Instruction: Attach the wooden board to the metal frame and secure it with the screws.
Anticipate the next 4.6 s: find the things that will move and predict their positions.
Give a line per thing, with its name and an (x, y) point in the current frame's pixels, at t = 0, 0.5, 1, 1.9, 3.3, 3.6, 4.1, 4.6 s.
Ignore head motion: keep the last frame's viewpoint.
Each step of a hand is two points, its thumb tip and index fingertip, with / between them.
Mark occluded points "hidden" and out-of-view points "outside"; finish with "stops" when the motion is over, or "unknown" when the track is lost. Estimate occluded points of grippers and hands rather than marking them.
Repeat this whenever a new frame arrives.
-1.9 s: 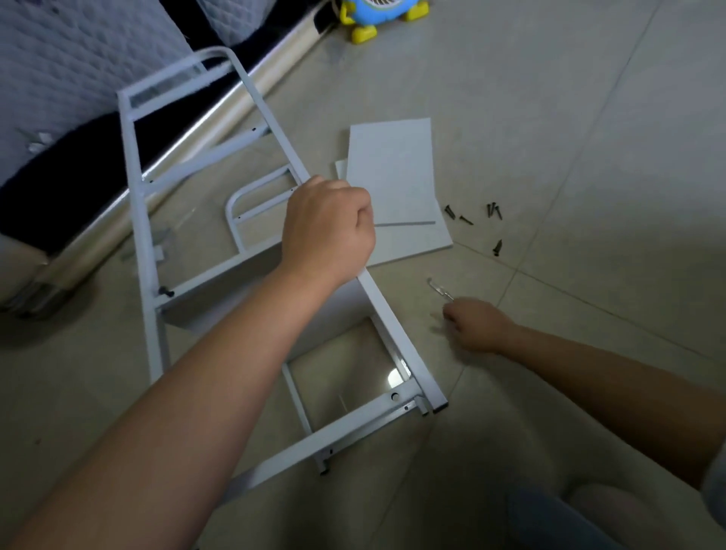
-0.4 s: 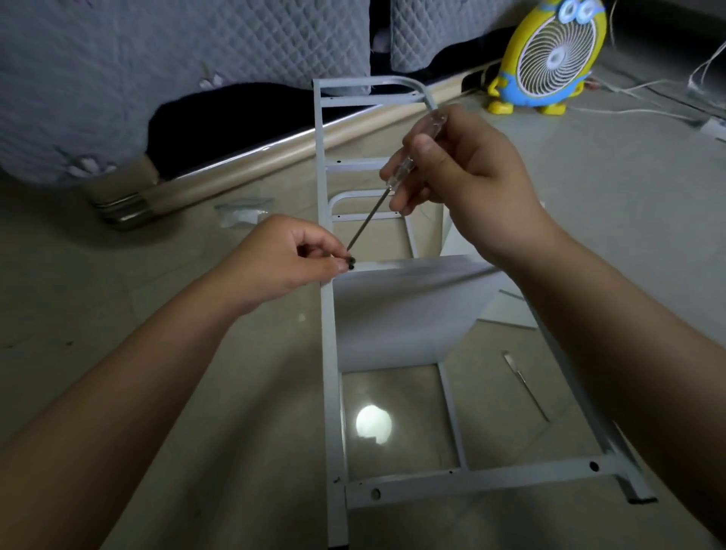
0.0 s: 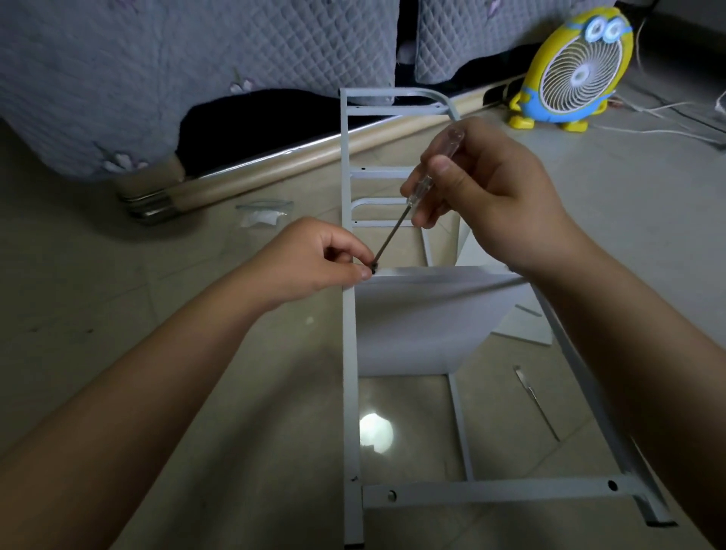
clear-handled screwdriver: (416, 197) (404, 203) (411, 202) (392, 197) (393, 205) (389, 207) (383, 215) (383, 213)
black screw: (373, 268) (371, 268) (372, 268) (373, 267) (369, 279) (376, 278) (379, 285) (373, 280)
left hand: (369, 273)/(379, 265) (375, 274)/(378, 268) (372, 274)/(377, 269) (372, 272)/(378, 267) (355, 303)/(364, 295) stops
right hand: (428, 158)/(424, 167) (409, 166)/(408, 177) (421, 168)/(418, 176) (386, 173)/(392, 178) (359, 154)/(436, 165) (358, 143)/(403, 180) (340, 176)/(406, 199) (344, 174)/(335, 173)

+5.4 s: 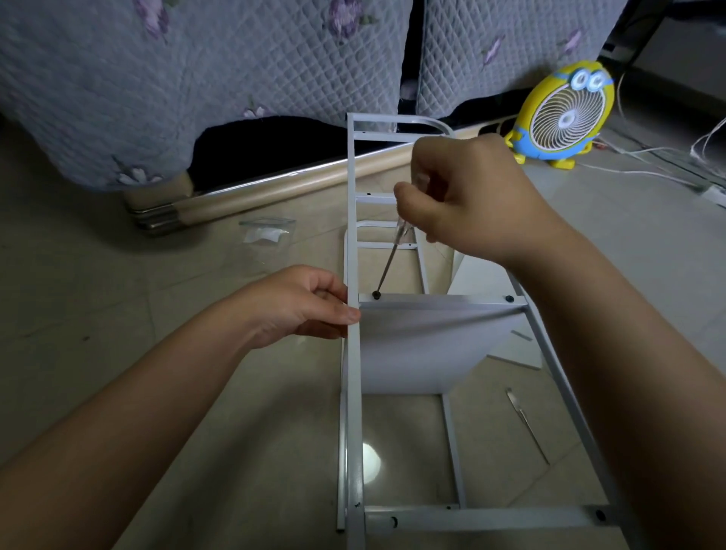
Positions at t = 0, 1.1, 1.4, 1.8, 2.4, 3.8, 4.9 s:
clear-handled screwdriver: (402, 232) (386, 251) (397, 254) (416, 252) (426, 248) (446, 236) (605, 449)
left hand: (359, 321)/(363, 308) (365, 328)/(366, 320) (366, 323)/(366, 317) (365, 325)/(365, 318) (363, 321)/(362, 313) (362, 323)/(367, 317) (549, 300)/(544, 303)
right hand: (400, 182)/(423, 198) (350, 178)/(414, 217) (410, 206)/(399, 219) (424, 191)/(464, 229) (426, 219)/(427, 221) (434, 191)/(445, 224) (598, 466)/(609, 463)

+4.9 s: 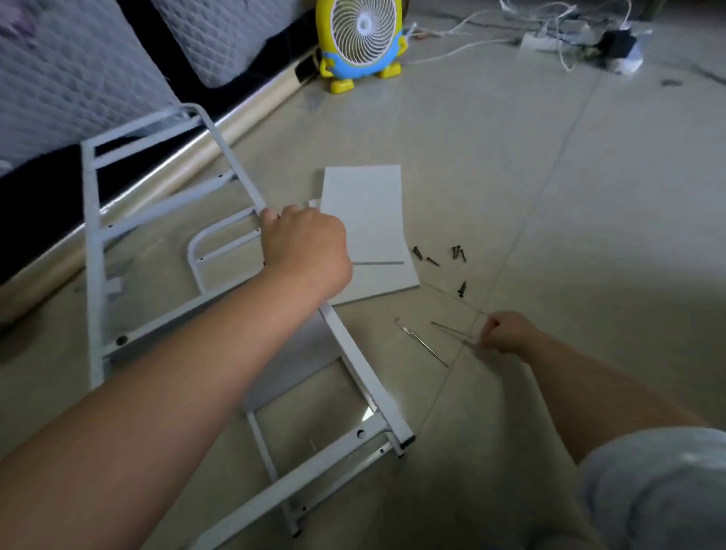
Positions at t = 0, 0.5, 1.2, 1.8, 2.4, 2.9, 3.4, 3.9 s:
white metal rack frame: (227, 318) (219, 302) (214, 301) (209, 328) (198, 329) (201, 322) (165, 335) (44, 322)
clear-handled screwdriver: (467, 337) (443, 326) (448, 335) stops
white wooden board: (363, 214) (363, 214) (363, 214) (361, 216) (364, 214) (371, 213) (349, 194) (321, 244)
black screw: (121, 340) (120, 342) (118, 345) (99, 364) (96, 354) (96, 346) (66, 344) outside
left hand: (332, 241)/(329, 248) (316, 222)/(308, 242) (315, 210)/(316, 226) (283, 235)/(239, 197) (279, 231)/(245, 200) (279, 225)/(241, 189) (255, 255)/(244, 239) (115, 283)/(97, 273)
right hand: (484, 347)/(487, 341) (451, 321)/(465, 323) (465, 296)/(461, 295) (386, 275)/(398, 252) (354, 253)/(395, 232) (372, 238)/(410, 230) (369, 201)/(379, 205) (350, 271)/(367, 277)

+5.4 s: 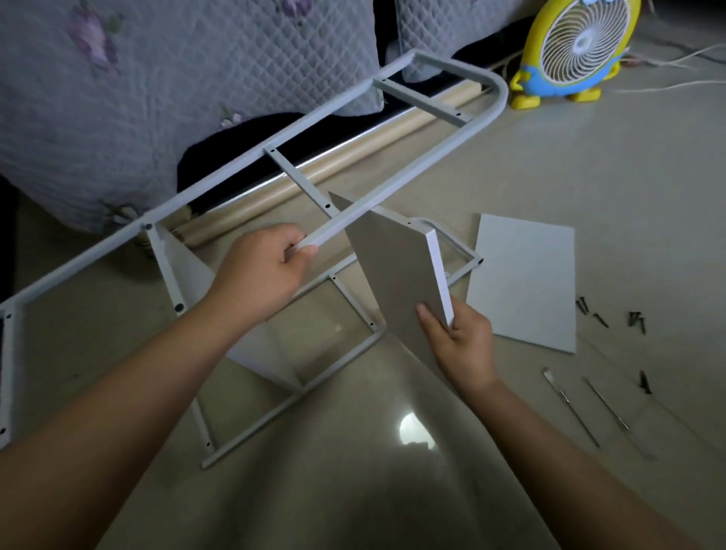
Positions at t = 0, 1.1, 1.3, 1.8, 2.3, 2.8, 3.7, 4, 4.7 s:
white metal rack frame: (244, 252) (266, 272) (267, 275) (264, 279) (262, 274) (265, 274) (266, 266) stops
white wooden board: (395, 284) (364, 295) (367, 305) (371, 276) (333, 256) (346, 252) (342, 247) stops
black screw: (149, 226) (170, 242) (173, 241) (166, 246) (165, 242) (169, 238) stops
left hand: (312, 240)/(298, 261) (349, 264)/(337, 281) (343, 267)/(337, 278) (315, 286)/(325, 282) (299, 287)/(317, 295) (344, 294)/(327, 306) (315, 276)/(306, 294) (314, 273)/(308, 288) (322, 277)/(295, 292)
right hand: (420, 305)/(418, 308) (390, 327)/(404, 325) (405, 333)/(414, 326) (398, 317)/(407, 321) (360, 301)/(370, 301) (372, 302)/(384, 313) (365, 297)/(374, 310) (364, 294)/(372, 306) (358, 294)/(368, 302)

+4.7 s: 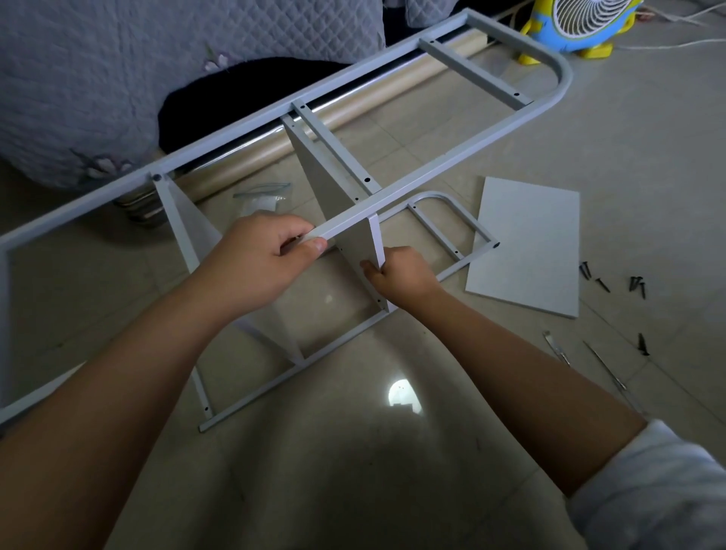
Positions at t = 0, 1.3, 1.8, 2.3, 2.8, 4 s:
white metal rack frame: (270, 222) (269, 222) (270, 227) (278, 231) (283, 235) (265, 231)
white wooden board: (340, 206) (355, 228) (352, 234) (360, 244) (362, 248) (347, 230)
left hand: (334, 233)/(302, 251) (362, 185)/(355, 186) (351, 178)/(338, 180) (354, 180)/(357, 181) (362, 178)/(364, 177) (347, 183)/(342, 184)
right hand: (363, 258)/(373, 267) (366, 258)/(376, 273) (366, 275)/(378, 279) (383, 312)/(389, 305) (390, 307)/(392, 307) (373, 239)/(355, 227)

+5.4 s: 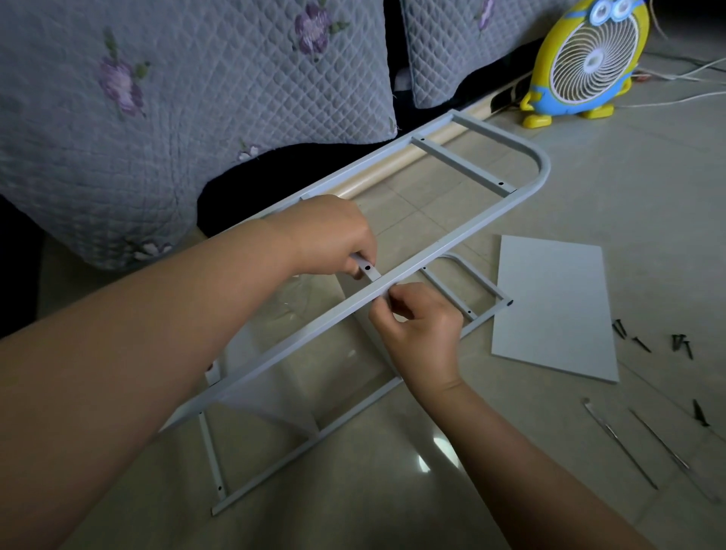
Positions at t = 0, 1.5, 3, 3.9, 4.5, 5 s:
white metal rack frame: (286, 312) (282, 313) (280, 315) (296, 297) stops
left hand: (364, 265)/(372, 259) (362, 267)/(372, 263) (360, 269)/(366, 266) (364, 245)/(397, 238) (546, 424)/(544, 411) (508, 481)/(499, 410)
right hand: (386, 290)/(383, 307) (363, 302)/(359, 284) (381, 292)/(367, 283) (523, 319)/(518, 322) (686, 444)/(699, 465) (700, 416)/(702, 419)

